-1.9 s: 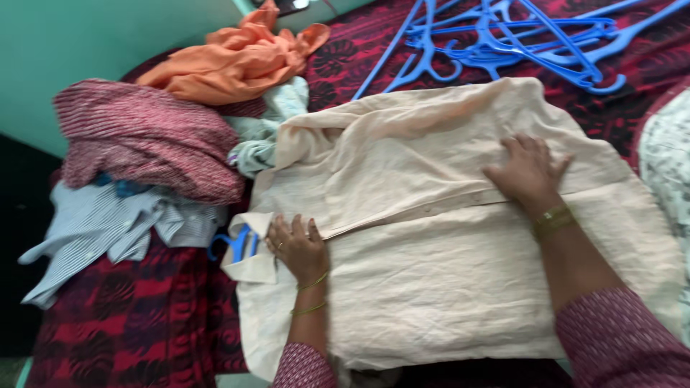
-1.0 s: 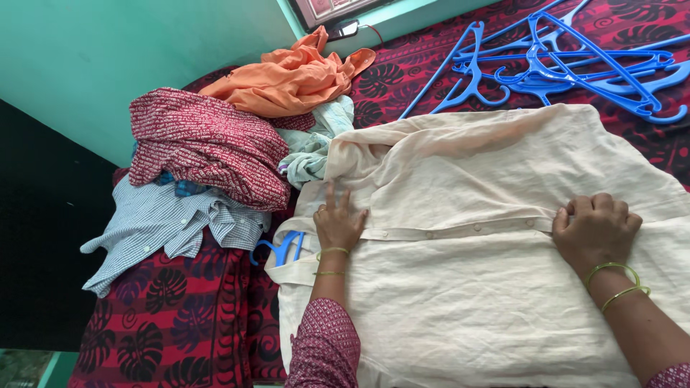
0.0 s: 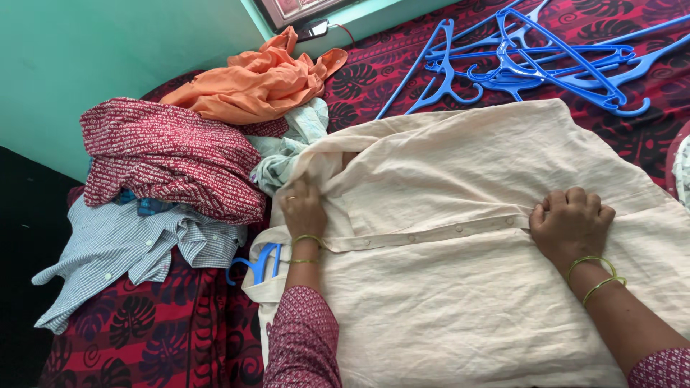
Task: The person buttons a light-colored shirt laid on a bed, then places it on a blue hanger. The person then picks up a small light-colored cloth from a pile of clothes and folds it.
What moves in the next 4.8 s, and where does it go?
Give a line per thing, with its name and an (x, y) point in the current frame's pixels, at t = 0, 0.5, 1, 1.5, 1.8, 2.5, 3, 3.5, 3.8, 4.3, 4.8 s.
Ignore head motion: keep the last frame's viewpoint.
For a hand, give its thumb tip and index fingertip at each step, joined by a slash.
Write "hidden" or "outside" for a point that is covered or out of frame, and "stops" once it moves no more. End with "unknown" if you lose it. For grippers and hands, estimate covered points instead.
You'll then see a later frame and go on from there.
cream button-up shirt: (458, 230) (459, 227) (460, 229) (462, 237) (463, 237) (466, 239) (462, 237) (458, 238) (460, 241) stops
left hand: (315, 196)/(310, 185) (317, 232)/(314, 227) (317, 249)/(323, 231) (318, 256)/(319, 255) (352, 262)/(354, 256) (349, 263)/(349, 263) (440, 257)/(422, 237) (516, 269)/(486, 233) (551, 273)/(521, 227) (552, 279)/(523, 233) (552, 278)/(524, 232)
right hand: (538, 207)/(551, 211) (539, 203)/(553, 208) (544, 202)/(556, 207) (524, 235)/(520, 223) (520, 236)/(525, 227) (532, 219)/(532, 224) (575, 198)/(583, 192) (583, 188)/(575, 177) (546, 178)/(554, 158) (540, 149)/(595, 124) (536, 159)/(539, 158)

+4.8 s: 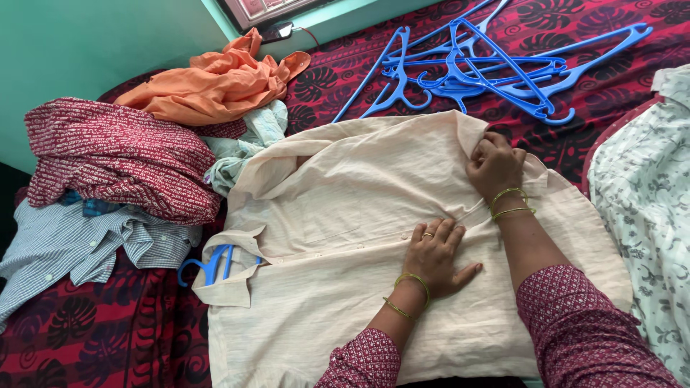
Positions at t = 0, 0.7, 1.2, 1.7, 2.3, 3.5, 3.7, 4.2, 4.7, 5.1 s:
right hand: (473, 160)/(475, 159) (459, 168)/(463, 160) (483, 149)/(497, 122) (484, 152)/(495, 140) (502, 149)/(506, 148) (509, 153)/(515, 130) (512, 159)/(529, 140) (503, 163)/(508, 154) (516, 157)/(519, 156) (539, 164)/(542, 160)

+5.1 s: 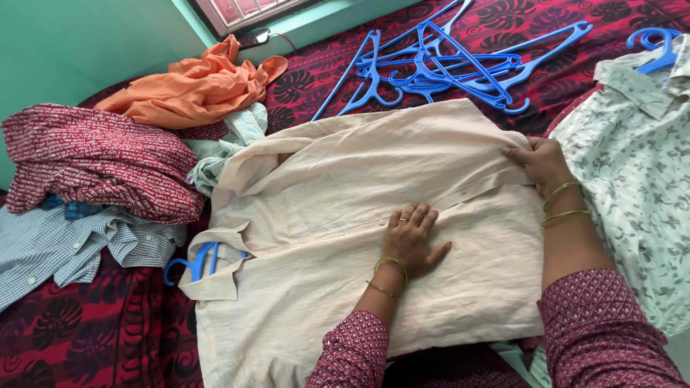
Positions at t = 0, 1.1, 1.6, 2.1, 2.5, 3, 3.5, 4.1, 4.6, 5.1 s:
left hand: (448, 244)/(433, 211) (452, 250)/(436, 219) (454, 249)/(438, 218) (453, 251)/(437, 217) (451, 248)/(434, 217) (393, 186)/(368, 167) (343, 175)/(326, 160) (299, 190)/(288, 178) (315, 224)/(302, 229) (291, 262)/(274, 261)
right hand: (502, 151)/(505, 148) (500, 144)/(513, 141) (427, 174)/(429, 157) (416, 168)/(415, 149) (389, 173)/(390, 150) (392, 178)/(394, 154) (394, 179)/(396, 156) (395, 177)/(398, 155) (400, 175)/(407, 164) (363, 268)/(366, 261)

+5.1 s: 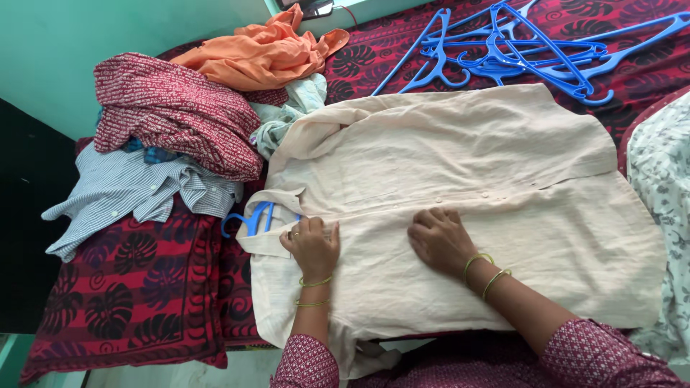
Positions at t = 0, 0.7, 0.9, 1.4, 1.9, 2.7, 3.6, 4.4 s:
left hand: (336, 225)/(320, 222) (326, 236)/(319, 232) (322, 210)/(302, 201) (298, 207)/(298, 201) (381, 218)/(376, 207) (471, 230)/(468, 209) (484, 231)/(460, 192) (475, 229)/(463, 205)
right hand: (410, 241)/(412, 235) (388, 301)/(396, 291) (390, 290)/(401, 284) (403, 234)/(408, 208) (399, 233)/(410, 205) (488, 202)/(498, 203) (496, 184)/(492, 168) (549, 186)/(543, 179)

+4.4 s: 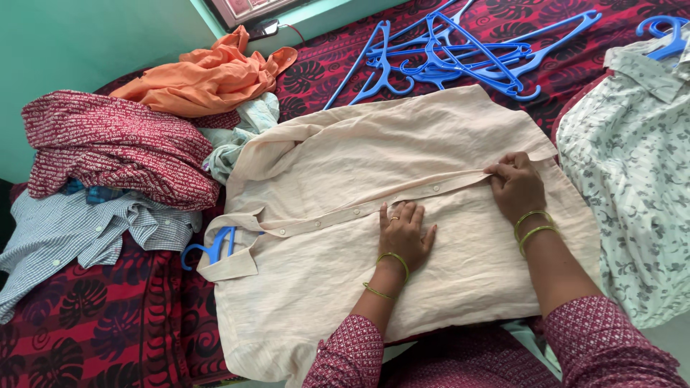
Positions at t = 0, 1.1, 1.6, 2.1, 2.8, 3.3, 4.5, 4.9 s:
left hand: (434, 227)/(420, 207) (413, 207)/(408, 196) (465, 183)/(467, 181) (471, 190)/(470, 185) (465, 184)/(465, 180) stops
right hand: (494, 177)/(489, 172) (482, 178)/(477, 176) (482, 179)/(479, 177) (479, 184)/(479, 182) (479, 184)/(482, 175) (474, 187)/(479, 183) stops

